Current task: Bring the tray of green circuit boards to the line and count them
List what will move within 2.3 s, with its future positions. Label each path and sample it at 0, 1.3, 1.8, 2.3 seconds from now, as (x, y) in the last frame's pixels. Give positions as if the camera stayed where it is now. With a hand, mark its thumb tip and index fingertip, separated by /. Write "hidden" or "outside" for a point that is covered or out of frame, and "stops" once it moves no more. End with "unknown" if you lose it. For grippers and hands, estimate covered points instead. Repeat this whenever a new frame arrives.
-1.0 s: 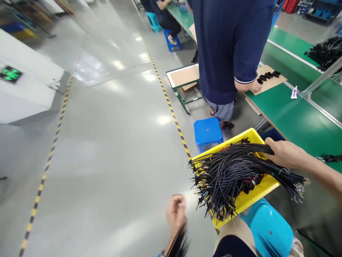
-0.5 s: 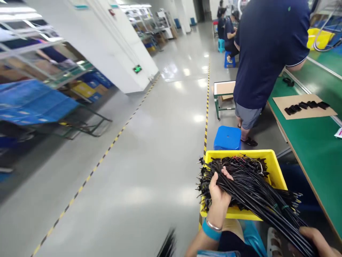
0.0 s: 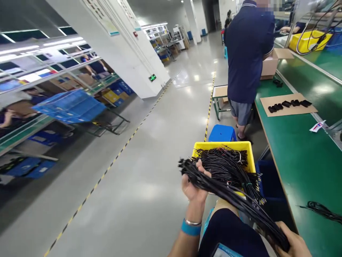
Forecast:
bundle of black cables: (232, 197) (274, 165) (299, 149) outside
left hand: (190, 170)/(198, 159) (246, 113)/(239, 122) unknown

